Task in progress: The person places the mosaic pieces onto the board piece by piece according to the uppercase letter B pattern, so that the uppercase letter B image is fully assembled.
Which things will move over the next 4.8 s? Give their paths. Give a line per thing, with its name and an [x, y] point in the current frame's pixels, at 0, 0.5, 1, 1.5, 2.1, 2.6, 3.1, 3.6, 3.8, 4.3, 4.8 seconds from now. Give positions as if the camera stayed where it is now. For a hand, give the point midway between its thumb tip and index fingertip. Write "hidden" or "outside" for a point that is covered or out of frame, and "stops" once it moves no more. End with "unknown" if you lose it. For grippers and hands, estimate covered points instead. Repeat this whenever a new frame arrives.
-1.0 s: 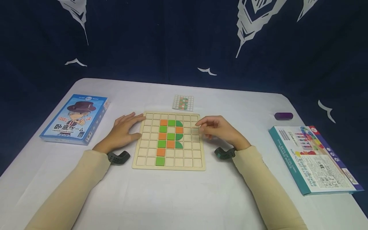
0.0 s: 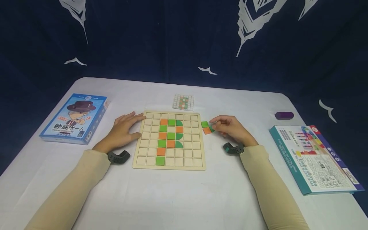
orange square tile: [207, 130] [207, 132] [206, 133] [207, 132] [197, 138] [184, 149] [176, 156] [171, 160] stops
right hand: [215, 126] [213, 133] [213, 134] [214, 133] [204, 140] [191, 151] [182, 158] [178, 162] [177, 162] [177, 163] [180, 157]

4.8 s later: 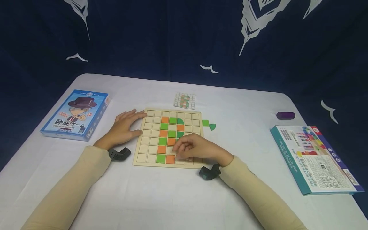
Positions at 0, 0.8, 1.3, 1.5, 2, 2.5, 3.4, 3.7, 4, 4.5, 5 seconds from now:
dark green quarter-circle tile: [212, 127] [212, 127] [212, 127] [212, 127] [213, 127] [212, 128] [209, 130] [210, 130] [205, 135] [188, 151] [181, 158]
right hand: [181, 155] [212, 127] [223, 122] [222, 123] [217, 127] [218, 129] [216, 130] [217, 130] [212, 135] [196, 149] [188, 156]

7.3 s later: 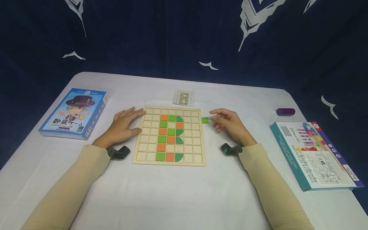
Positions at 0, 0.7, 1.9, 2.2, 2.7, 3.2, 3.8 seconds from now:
light green square tile: [205, 120] [205, 120] [199, 122] [191, 128] [179, 140] [180, 143] [179, 148]
right hand: [216, 116] [212, 120] [206, 125] [200, 131] [189, 143] [188, 145] [187, 150]

